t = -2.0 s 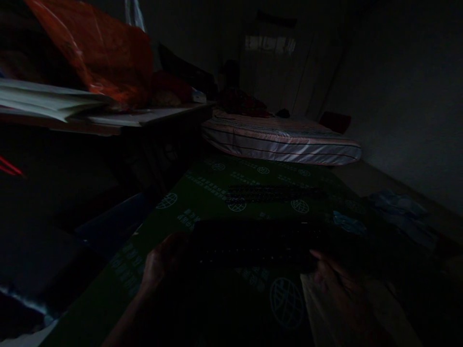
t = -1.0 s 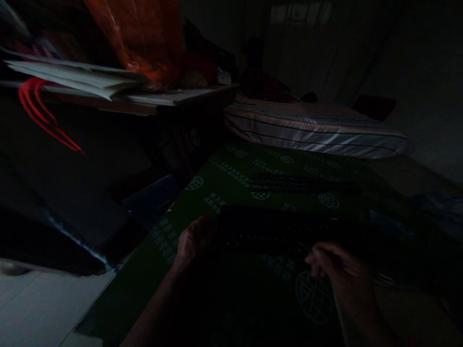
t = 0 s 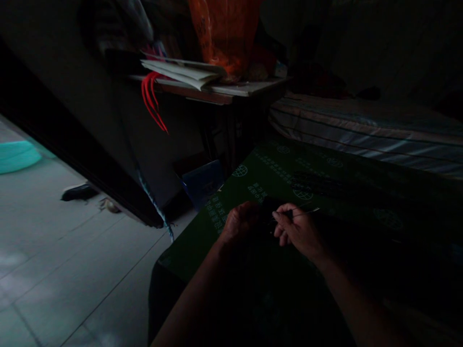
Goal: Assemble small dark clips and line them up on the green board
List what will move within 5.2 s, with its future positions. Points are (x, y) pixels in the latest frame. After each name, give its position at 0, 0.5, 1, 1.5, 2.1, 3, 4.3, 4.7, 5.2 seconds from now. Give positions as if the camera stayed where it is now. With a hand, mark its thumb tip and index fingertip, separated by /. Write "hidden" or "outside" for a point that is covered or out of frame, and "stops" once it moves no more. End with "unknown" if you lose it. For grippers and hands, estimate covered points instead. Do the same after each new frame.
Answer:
wire keycap puller: (291, 215) (276, 217) (269, 217) (267, 214) (271, 213) (285, 210) hidden hidden hidden
small black keycap: hidden hidden hidden hidden hidden hidden (265, 211) (269, 209) (293, 192)
left hand: (257, 217)/(261, 211) (257, 219)/(262, 213) (262, 221)/(268, 218) (261, 221)/(267, 215) (263, 226)/(268, 220) (265, 227)/(267, 224) (264, 218)/(264, 213) (264, 217)/(263, 208) (259, 212)/(258, 207)
right hand: (275, 212)/(276, 215) (264, 216)/(268, 220) (256, 218)/(261, 220) (254, 212)/(259, 215) (260, 209)/(261, 216) (273, 204)/(272, 216) (268, 217)/(265, 217) (274, 213)/(269, 210) (294, 197)/(292, 194)

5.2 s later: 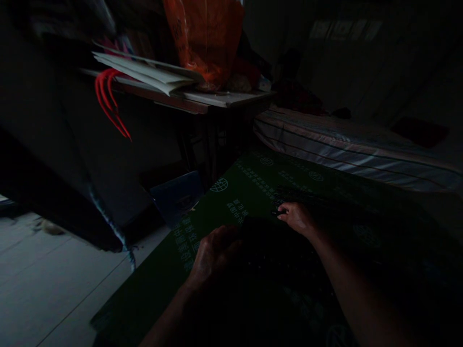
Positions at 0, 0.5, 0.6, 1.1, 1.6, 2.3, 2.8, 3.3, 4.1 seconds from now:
wire keycap puller: hidden hidden hidden hidden hidden hidden hidden (293, 245) (268, 245)
left hand: (239, 241)/(239, 233) (240, 241)/(239, 235) (239, 241)/(240, 235) (239, 241)/(239, 235) (240, 242)/(240, 235) (240, 242)/(240, 235) (240, 242)/(241, 235) (239, 244)/(242, 239) (240, 246)/(243, 242)
right hand: (279, 217)/(277, 214) (278, 216)/(277, 212) (278, 216)/(277, 212) (278, 216)/(276, 211) (278, 216)/(275, 210) (276, 215)/(274, 209) (281, 201)/(282, 210) (289, 229)/(280, 238) (249, 249)/(254, 257)

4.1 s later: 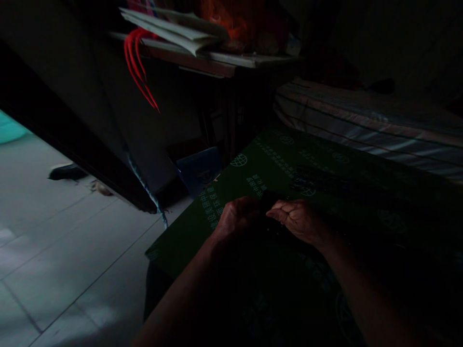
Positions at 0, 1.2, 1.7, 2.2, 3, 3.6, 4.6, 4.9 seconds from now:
wire keycap puller: (285, 212) (279, 200) (275, 209) (278, 195) hidden hidden hidden hidden
small black keycap: hidden hidden hidden hidden hidden (273, 215) (301, 187) (300, 187)
left hand: (258, 212)/(260, 209) (272, 226)/(275, 220) (272, 223)/(278, 207) unknown
right hand: (267, 213)/(271, 222) (269, 198)/(266, 216) (263, 206)/(262, 217) (268, 199)/(263, 210) (284, 201)/(279, 210) (272, 221)/(267, 218) (303, 192)/(301, 191) (301, 192)/(299, 190)

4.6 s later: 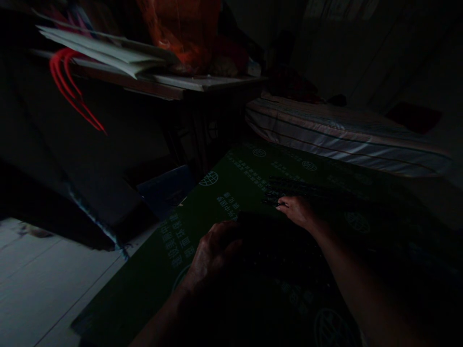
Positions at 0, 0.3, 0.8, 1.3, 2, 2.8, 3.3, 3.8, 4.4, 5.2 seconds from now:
wire keycap puller: hidden hidden hidden hidden hidden (302, 243) (289, 248) (285, 246) (277, 246) (272, 247)
left hand: (239, 241)/(239, 226) (239, 241)/(240, 226) (239, 242)/(239, 227) (240, 242)/(240, 227) (240, 241)/(240, 227) (243, 244)/(244, 230) (244, 246)/(246, 232) (244, 247)/(246, 232) (245, 247)/(247, 233) (246, 251)/(250, 240)
right hand: (278, 208)/(277, 206) (277, 207)/(275, 206) (276, 208)/(274, 204) (277, 208)/(274, 204) (278, 207)/(277, 205) (289, 232)/(282, 241) (276, 232)/(273, 246) (270, 232)/(269, 246) (262, 243)/(263, 253) (252, 254)/(259, 257)

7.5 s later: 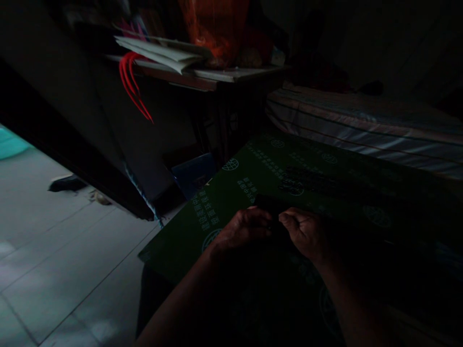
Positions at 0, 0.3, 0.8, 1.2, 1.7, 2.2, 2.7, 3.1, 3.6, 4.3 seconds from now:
small black keycap: hidden hidden (267, 216) (268, 213) (271, 213) (303, 192) (299, 189) stops
left hand: (271, 235)/(275, 225) (270, 231)/(271, 226) (271, 225)/(269, 218) (268, 219)/(264, 213) (269, 218)/(266, 214) (271, 217)/(269, 218) (270, 219)/(270, 220) stops
right hand: (280, 214)/(277, 223) (286, 212)/(274, 205) (267, 226)/(258, 219) (268, 225)/(260, 212) (271, 222)/(264, 216) (302, 198)/(299, 194) (299, 195)/(296, 190) (299, 194)/(296, 189) (299, 194)/(296, 189) (302, 191)/(302, 192)

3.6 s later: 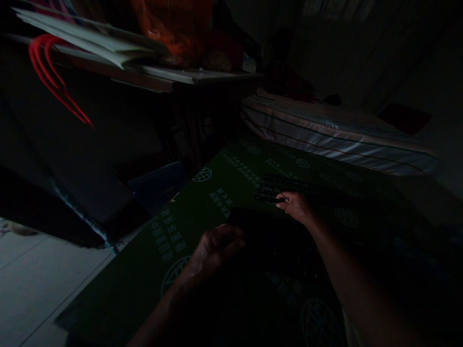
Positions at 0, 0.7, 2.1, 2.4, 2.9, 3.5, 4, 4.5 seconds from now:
wire keycap puller: hidden hidden (269, 240) (269, 240) (267, 240) (274, 241) (278, 239) (280, 242)
left hand: (246, 243)/(247, 245) (246, 243)/(247, 244) (247, 248)/(249, 246) (249, 251)/(252, 247) (258, 252)/(261, 239) (263, 254)/(263, 248) (262, 254)/(264, 251) (260, 252)/(264, 250)
right hand: (278, 205)/(275, 199) (280, 202)/(280, 202) (253, 238)/(253, 245) (254, 236)/(258, 249) (248, 241)/(250, 249) (259, 230)/(262, 251) (261, 232)/(264, 250) (266, 234)/(264, 247)

